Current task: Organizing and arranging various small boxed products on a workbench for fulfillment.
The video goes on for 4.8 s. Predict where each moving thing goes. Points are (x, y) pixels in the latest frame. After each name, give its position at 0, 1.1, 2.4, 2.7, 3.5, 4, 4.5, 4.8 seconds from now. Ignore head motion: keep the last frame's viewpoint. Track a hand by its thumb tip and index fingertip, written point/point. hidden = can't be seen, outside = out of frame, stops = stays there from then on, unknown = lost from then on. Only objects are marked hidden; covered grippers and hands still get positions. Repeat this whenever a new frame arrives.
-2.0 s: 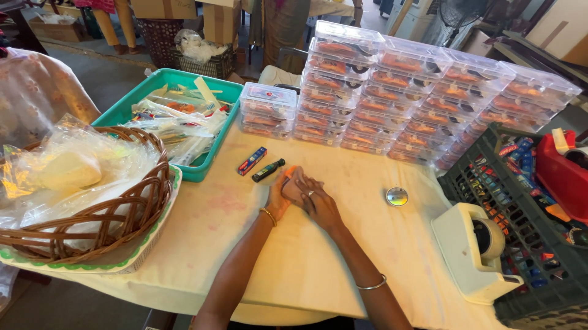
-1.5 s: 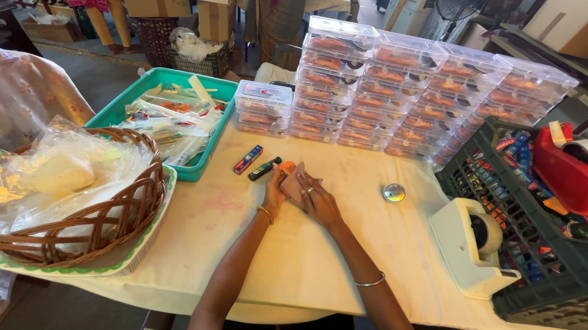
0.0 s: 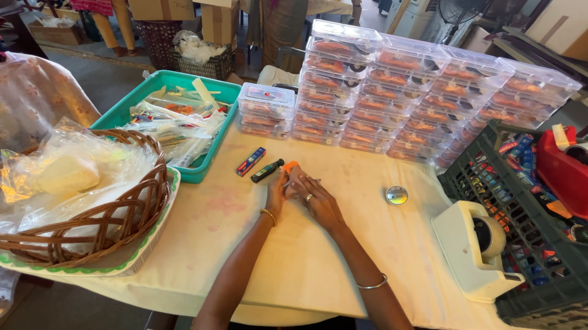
small orange packet: (291, 171) (305, 206) hidden (287, 172) hidden hidden (304, 200) (301, 174)
folded brown cloth: (298, 180) (306, 185) (304, 185) (290, 189) (296, 180) (299, 185) (314, 184) (289, 184)
left hand: (280, 169)/(291, 171) (298, 181)/(308, 192) (300, 188)/(306, 179) (282, 178)/(274, 169) (278, 171)/(302, 171) (282, 173)/(300, 172) (294, 175)/(315, 180) (270, 170)/(293, 169)
right hand: (300, 198)/(293, 183) (306, 192)/(303, 175) (310, 185)/(312, 169) (297, 195)/(296, 177) (290, 203)/(291, 178) (292, 200)/(293, 179) (311, 189)/(315, 174) (284, 205)/(283, 181)

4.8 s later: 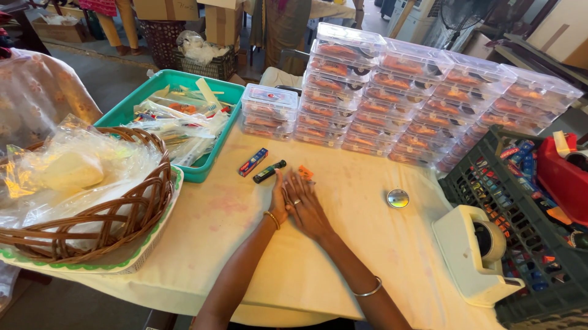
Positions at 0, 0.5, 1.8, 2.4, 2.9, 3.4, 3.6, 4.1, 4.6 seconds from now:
folded brown cloth: (292, 183) (295, 181) (303, 176) (291, 177) (306, 196) (308, 177) (311, 178) (293, 187) (302, 177)
left hand: (274, 169)/(296, 168) (271, 168)/(302, 169) (294, 177)/(299, 172) (268, 166)/(294, 165) (303, 184)/(313, 180) (303, 181)/(305, 182) (301, 176)/(307, 182) (284, 176)/(288, 173) (294, 176)/(300, 176)
right hand: (287, 204)/(286, 181) (291, 201)/(295, 177) (297, 192)/(306, 169) (288, 201)/(286, 186) (312, 181)/(326, 164) (296, 196)/(313, 171) (304, 191)/(313, 169) (290, 202)/(287, 192) (299, 194)/(302, 173)

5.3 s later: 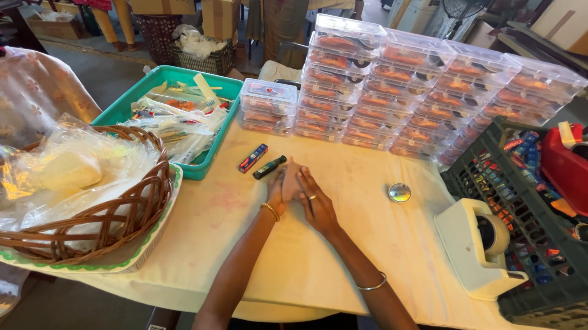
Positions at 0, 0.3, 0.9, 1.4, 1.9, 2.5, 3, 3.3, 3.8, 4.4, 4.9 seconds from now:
small orange packet: (305, 191) (309, 196) (305, 198) (315, 186) (308, 191) (299, 171) (308, 178) (294, 174) (301, 175) (294, 171) (288, 168)
folded brown cloth: (292, 181) (316, 173) (316, 179) (334, 173) (323, 178) (311, 179) (319, 186) (309, 191) (330, 181) (311, 185) (363, 182)
left hand: (285, 172)/(289, 166) (295, 171)/(317, 176) (300, 173)/(315, 175) (315, 185)/(319, 178) (312, 193)/(311, 183) (299, 177)/(298, 170) (310, 192)/(312, 178) (298, 171)/(298, 173) (294, 172)/(296, 172) (306, 182)/(311, 183) (269, 162)/(274, 158)
right hand: (302, 192)/(300, 172) (324, 180)/(326, 163) (311, 184)/(310, 170) (348, 174)/(335, 174) (320, 182)/(317, 184) (312, 188)/(314, 176) (326, 178)/(325, 166) (305, 186)/(308, 183) (332, 177)/(334, 173) (310, 187)/(311, 171) (368, 180)/(373, 174)

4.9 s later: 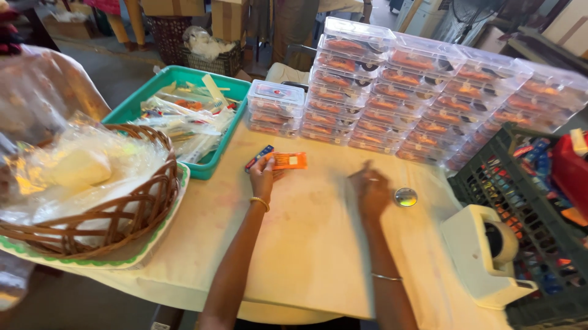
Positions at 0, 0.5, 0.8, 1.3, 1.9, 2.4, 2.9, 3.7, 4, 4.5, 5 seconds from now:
small orange packet: (288, 161) (266, 171) stops
folded brown cloth: (362, 181) (365, 186) (318, 183) (338, 179) (312, 183) (308, 183) (303, 182) (300, 179) (297, 181) (309, 180) (324, 174)
small round shiny tin: (405, 197) (378, 184) (355, 183) (316, 182) (303, 183) (299, 177) (297, 175) (294, 175) (295, 184) (300, 177) (299, 178)
left hand: (272, 158)/(276, 154) (274, 162)/(273, 147) (310, 198)/(312, 184) (312, 184)/(313, 176) (301, 173)/(305, 183) (294, 170)/(301, 168) (292, 170)/(300, 169) (288, 168)/(297, 169) (292, 171)/(297, 188) (302, 183)/(296, 160) (298, 177)/(298, 173)
right hand: (367, 178)/(372, 173) (368, 184)/(370, 183) (330, 175)/(324, 175) (356, 172)/(342, 163) (310, 178)/(312, 174) (312, 180)/(314, 171) (308, 184)/(307, 175) (305, 185)/(305, 175) (302, 187)/(296, 175) (307, 182)/(309, 168) (322, 172)/(327, 164)

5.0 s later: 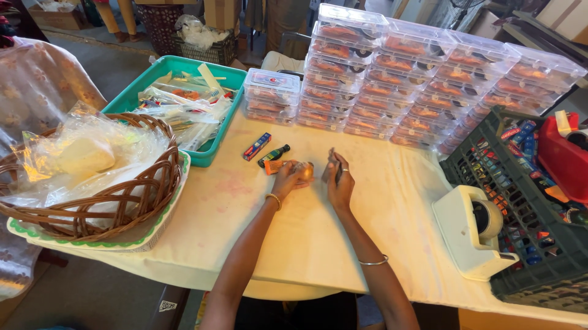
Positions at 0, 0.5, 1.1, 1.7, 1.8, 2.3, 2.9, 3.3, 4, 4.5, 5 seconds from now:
folded brown cloth: (331, 166) (313, 165) (323, 168) (332, 166) (329, 166) (336, 169) (309, 164) (323, 170) (319, 168) (309, 165) (311, 170)
small round shiny tin: (304, 171) (308, 170) (314, 169) (303, 161) (302, 162) (302, 164) (314, 172) (320, 177) hidden hidden hidden
left hand: (303, 169)/(303, 165) (306, 170)/(310, 167) (316, 176)/(314, 164) (310, 167)/(302, 155) (309, 167)/(301, 155) (309, 168)/(302, 156) (309, 177)/(310, 158) (313, 183)/(324, 168) (306, 180)/(314, 165) (308, 180)/(310, 170) (311, 183)/(312, 169)
right hand: (328, 164)/(332, 156) (304, 184)/(296, 163) (314, 180)/(331, 151) (331, 175)/(344, 161) (328, 176)/(339, 162) (349, 165)/(353, 164) (310, 174)/(311, 160) (337, 166)/(320, 163) (321, 170)/(323, 158) (305, 177)/(309, 155) (310, 178)/(313, 158)

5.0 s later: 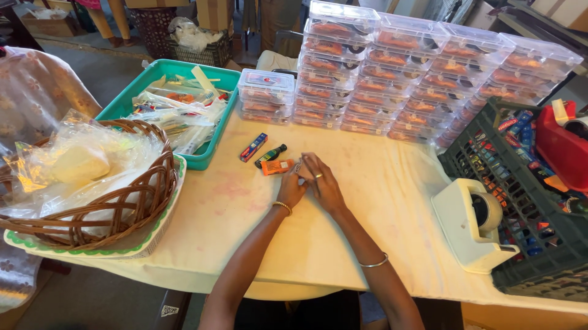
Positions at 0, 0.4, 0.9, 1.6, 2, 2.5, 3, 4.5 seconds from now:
folded brown cloth: (307, 168) (314, 168) (311, 174) (309, 171) (327, 174) (315, 169) (325, 173) (322, 173)
left hand: (308, 181)/(308, 167) (307, 182)/(309, 167) (310, 188)/(310, 171) (308, 184)/(307, 166) (319, 188)/(323, 169) (308, 186)/(312, 167) (317, 182)/(311, 160) (318, 182)/(319, 169)
right hand: (306, 176)/(308, 156) (310, 171)/(318, 158) (314, 168)/(315, 158) (312, 173)/(314, 156) (335, 162)/(318, 169) (313, 170)/(316, 156) (327, 165)/(315, 163) (326, 169)/(320, 158)

